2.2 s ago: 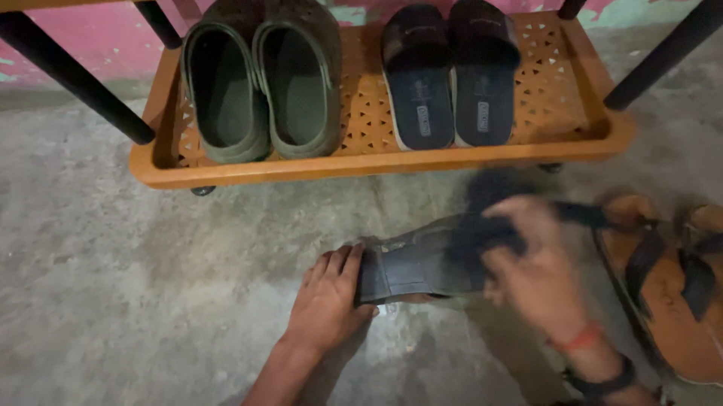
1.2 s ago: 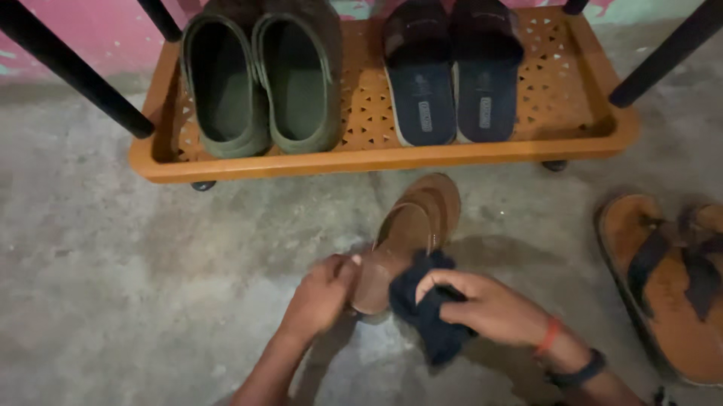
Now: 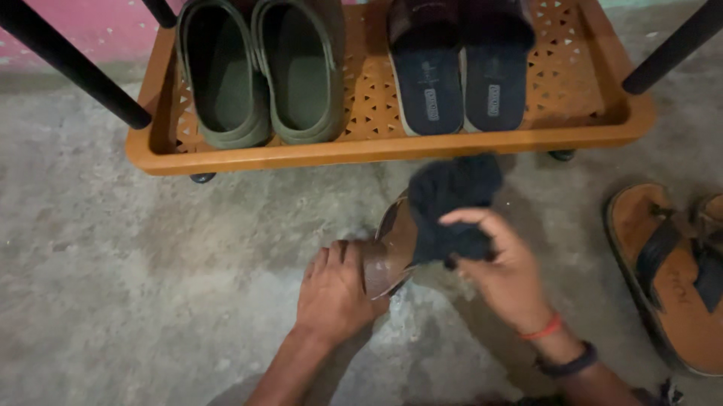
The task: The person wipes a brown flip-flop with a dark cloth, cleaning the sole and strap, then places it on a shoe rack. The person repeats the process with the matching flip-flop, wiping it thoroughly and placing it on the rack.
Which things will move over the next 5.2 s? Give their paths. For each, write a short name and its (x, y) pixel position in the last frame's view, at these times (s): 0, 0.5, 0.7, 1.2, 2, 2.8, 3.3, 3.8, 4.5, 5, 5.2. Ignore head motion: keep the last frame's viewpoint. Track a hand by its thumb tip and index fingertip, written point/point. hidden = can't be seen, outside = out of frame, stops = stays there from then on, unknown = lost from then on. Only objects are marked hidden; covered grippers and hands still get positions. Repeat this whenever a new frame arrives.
brown flip-flop: (403, 239) (390, 212) (387, 210) (391, 209) (395, 224) (418, 232) (438, 219) (418, 246) (402, 248) (400, 228) (408, 230)
dark cloth: (452, 205) (472, 219) (522, 193) (556, 172) (524, 212) (467, 255) (413, 260) (488, 222) (487, 232) (455, 256) (508, 209)
left hand: (380, 298)/(361, 246) (354, 230)/(326, 201) (358, 227)/(327, 199) (364, 227)/(329, 194) (376, 276)/(341, 199) (410, 293)/(395, 230) (409, 260)/(394, 252) (389, 296)/(366, 226) (370, 301)/(359, 231) (393, 264)/(346, 184) (401, 265)/(352, 175)
right hand: (452, 268)/(436, 233) (490, 257)/(467, 226) (529, 228)/(525, 192) (540, 222)/(531, 182) (545, 243)/(522, 214) (494, 243)/(470, 235) (445, 262)/(431, 233) (488, 242)/(497, 217) (494, 247)/(495, 227) (499, 258)/(491, 222) (528, 231)/(530, 188)

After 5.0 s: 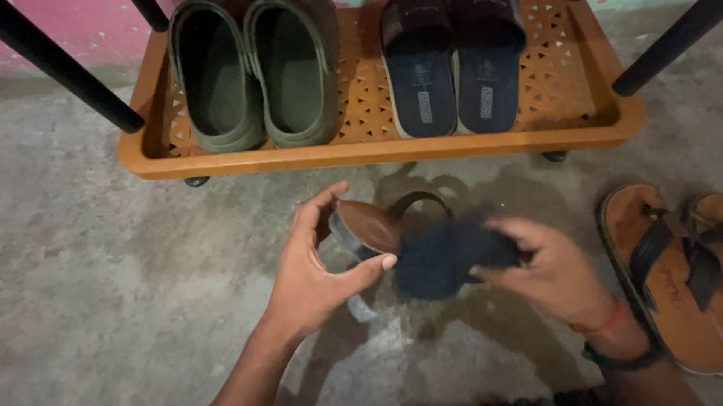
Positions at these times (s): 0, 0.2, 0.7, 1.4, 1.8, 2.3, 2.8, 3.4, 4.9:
brown flip-flop: (393, 228) (400, 230) (442, 247) (444, 270) (432, 268) (404, 234) (417, 254) (486, 192) outside
dark cloth: (448, 256) (500, 209) (620, 154) (490, 224) (476, 231) (471, 234) (465, 230) (528, 284) outside
left hand: (386, 264)/(339, 185) (394, 264)/(344, 176) (425, 310)/(422, 203) (406, 319)/(453, 253) (424, 322)/(425, 229) (391, 254)/(344, 211) (407, 277)/(413, 283) outside/(450, 248) outside
right hand: (492, 257)/(483, 222) (520, 230)/(521, 187) (575, 204)/(600, 167) (514, 231)/(509, 206) (519, 244)/(501, 207) (480, 247)/(473, 215) (469, 256)/(470, 215) (518, 318)/(518, 254) outside

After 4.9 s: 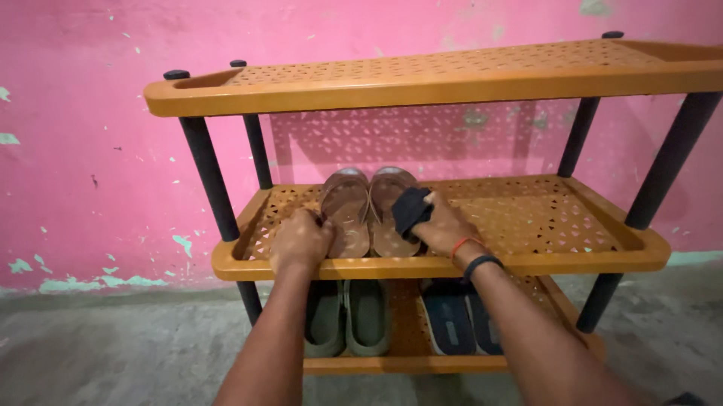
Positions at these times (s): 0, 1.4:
dark cloth: (410, 211) (473, 249)
left hand: (332, 224)/(314, 227) (314, 226)/(291, 214)
right hand: (411, 228)/(428, 199) (480, 262)/(490, 250)

